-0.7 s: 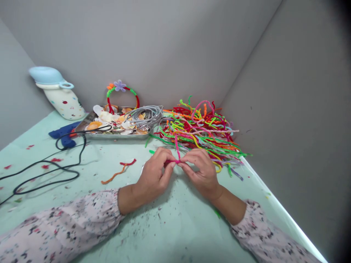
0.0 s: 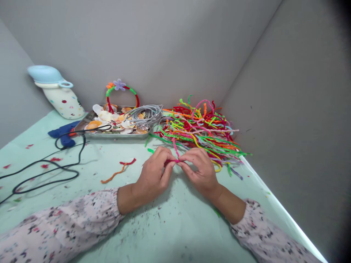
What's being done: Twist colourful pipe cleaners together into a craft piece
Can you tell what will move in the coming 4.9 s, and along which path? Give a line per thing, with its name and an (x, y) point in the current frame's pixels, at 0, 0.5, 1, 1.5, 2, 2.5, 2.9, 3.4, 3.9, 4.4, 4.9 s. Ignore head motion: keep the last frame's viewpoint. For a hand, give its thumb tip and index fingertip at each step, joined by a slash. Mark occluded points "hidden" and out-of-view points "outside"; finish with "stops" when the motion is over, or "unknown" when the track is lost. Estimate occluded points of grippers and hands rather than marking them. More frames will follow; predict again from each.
right hand: (180, 163)/(179, 160) (180, 164)/(179, 163) (182, 162)/(180, 163) (182, 161)/(181, 165) (184, 161)/(182, 170) (184, 160)/(181, 169) (184, 160)/(182, 169) (184, 165)/(180, 160) (180, 164)/(180, 162) stops

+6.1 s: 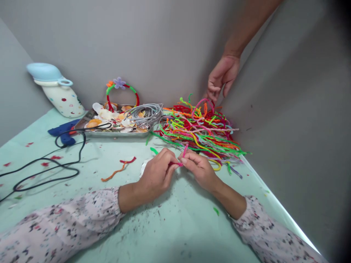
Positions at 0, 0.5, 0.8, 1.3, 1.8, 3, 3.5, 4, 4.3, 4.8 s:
wire headband wrapped with pink and green pipe cleaners: (179, 164) (177, 158) (177, 159) (177, 158) (176, 160) (178, 162) (177, 160) (176, 161) (176, 161) (177, 156)
left hand: (177, 165)/(178, 166) (174, 159)/(174, 161) (174, 159)/(175, 161) (174, 160)/(175, 162) (174, 160)/(175, 163) (175, 161)/(176, 164) (175, 160)/(177, 161) (176, 161)/(178, 164) (174, 161)/(176, 165) (172, 157)/(175, 159)
right hand: (182, 159)/(182, 167) (181, 160)/(182, 156) (179, 161)/(179, 158) (179, 160)/(178, 157) (179, 161)/(178, 161) (182, 158)/(181, 165) (182, 157)/(181, 162) (181, 159)/(180, 160) (180, 160)/(180, 160) (184, 158)/(182, 155)

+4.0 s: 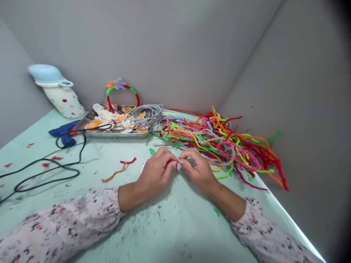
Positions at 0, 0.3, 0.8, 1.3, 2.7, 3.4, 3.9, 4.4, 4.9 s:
wire headband wrapped with pink and green pipe cleaners: (176, 162) (176, 162) (176, 157) (178, 161) (178, 161) (178, 161) (178, 157) (178, 162) (181, 156)
left hand: (176, 162)/(178, 165) (174, 161)/(176, 166) (172, 157)/(175, 160) (174, 160)/(177, 162) (175, 161)/(177, 163) (176, 162)/(178, 164) (173, 159)/(177, 160) (177, 163)/(177, 164) (173, 156)/(176, 156)
right hand: (181, 159)/(180, 161) (180, 160)/(180, 161) (184, 159)/(182, 156) (181, 161)/(180, 159) (179, 163)/(181, 163) (182, 159)/(182, 164) (185, 157)/(183, 157) (181, 159)/(183, 164) (192, 152)/(190, 157)

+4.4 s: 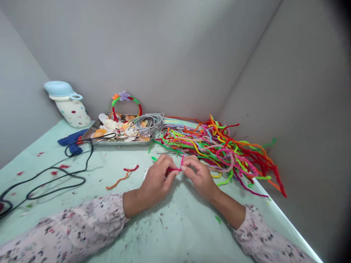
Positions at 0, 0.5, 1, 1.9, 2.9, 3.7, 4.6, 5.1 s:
wire headband wrapped with pink and green pipe cleaners: (179, 169) (181, 164) (188, 153) (181, 169) (179, 168) stops
left hand: (177, 170)/(177, 171) (174, 164)/(176, 163) (165, 153)/(169, 159) (179, 172)/(182, 170) (176, 170)/(177, 171) stops
right hand: (182, 166)/(183, 171) (192, 160)/(190, 164) (204, 151)/(205, 154) (185, 171)/(185, 172) (184, 169)/(182, 169) (185, 169)/(182, 167) (182, 169)/(182, 168) (182, 168)/(180, 168)

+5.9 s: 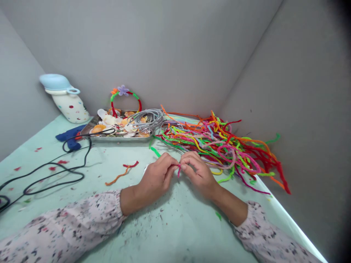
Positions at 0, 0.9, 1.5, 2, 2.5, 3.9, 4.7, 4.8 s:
right hand: (182, 165)/(181, 169) (183, 166)/(181, 167) (181, 166)/(180, 164) (181, 166)/(181, 165) (179, 168)/(184, 169) (183, 163)/(185, 161) (181, 166)/(181, 165) (181, 166)/(181, 164)

